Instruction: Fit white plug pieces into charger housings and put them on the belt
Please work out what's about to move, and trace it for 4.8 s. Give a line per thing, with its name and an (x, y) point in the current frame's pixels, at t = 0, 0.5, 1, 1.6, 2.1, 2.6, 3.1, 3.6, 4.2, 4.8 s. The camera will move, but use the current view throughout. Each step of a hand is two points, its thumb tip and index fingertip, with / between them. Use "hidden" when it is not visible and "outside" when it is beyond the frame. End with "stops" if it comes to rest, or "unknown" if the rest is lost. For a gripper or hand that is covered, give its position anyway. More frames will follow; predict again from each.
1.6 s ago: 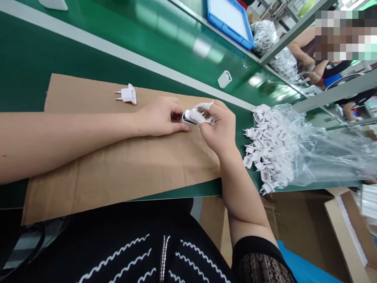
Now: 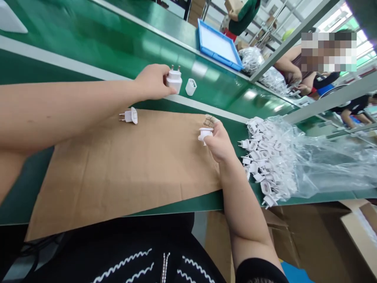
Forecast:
white charger housing: (174, 83) (200, 115) (198, 127) (208, 97) (186, 63) (170, 59) stops
white two-pin plug piece: (175, 73) (202, 98) (213, 78) (211, 86) (183, 63) (175, 59) stops
white charger housing: (191, 86) (191, 86) (191, 86) (191, 86) (191, 86) (187, 105) (182, 127) (183, 129) (175, 130) (179, 134)
white two-pin plug piece: (205, 135) (198, 140) (203, 152) (198, 138) (197, 129) (200, 128) (204, 123) (198, 123) (183, 132) (188, 134)
left hand: (176, 95)/(171, 87) (196, 132)/(197, 128) (190, 154)/(217, 102) (195, 124)/(196, 104) (180, 84)/(177, 66) unknown
right hand: (198, 136)/(203, 116) (192, 136)/(197, 110) (193, 145)/(215, 114) (193, 132)/(208, 105) (192, 133)/(198, 122) (198, 133)/(198, 117) (208, 122)/(208, 117) (199, 125)/(200, 119) (193, 137)/(183, 126) (196, 139)/(187, 134)

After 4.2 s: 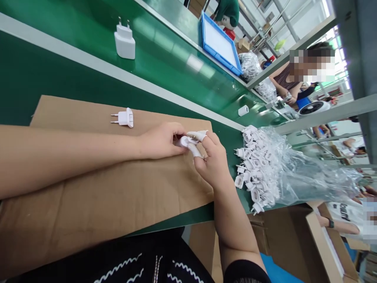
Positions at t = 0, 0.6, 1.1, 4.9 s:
white charger housing: (179, 141) (184, 146) (175, 79) hidden
white two-pin plug piece: (186, 141) (190, 143) (174, 67) hidden
clear plastic bag: (312, 173) (312, 173) (312, 173) outside
left hand: (192, 150)/(187, 145) (190, 151)/(188, 144) (176, 90)/(165, 86) (182, 151)/(188, 139)
right hand: (196, 148)/(187, 136) (198, 149)/(189, 143) (192, 138)/(204, 119) outside

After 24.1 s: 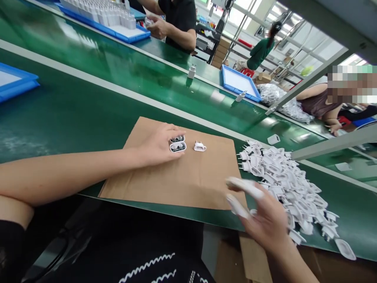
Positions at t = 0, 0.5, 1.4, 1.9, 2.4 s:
white charger housing: (178, 146) (177, 144) (182, 139) (186, 144) (181, 156)
white charger housing: (177, 138) (173, 136) (179, 149) stops
left hand: (184, 152)/(188, 137) (176, 154)/(181, 134) (179, 138)/(186, 135) (181, 159)/(193, 135) (182, 150)/(199, 142)
right hand: (232, 198)/(231, 182) (175, 156)/(181, 143) (193, 135)/(175, 141) (186, 149)/(183, 137) (186, 157)/(178, 146)

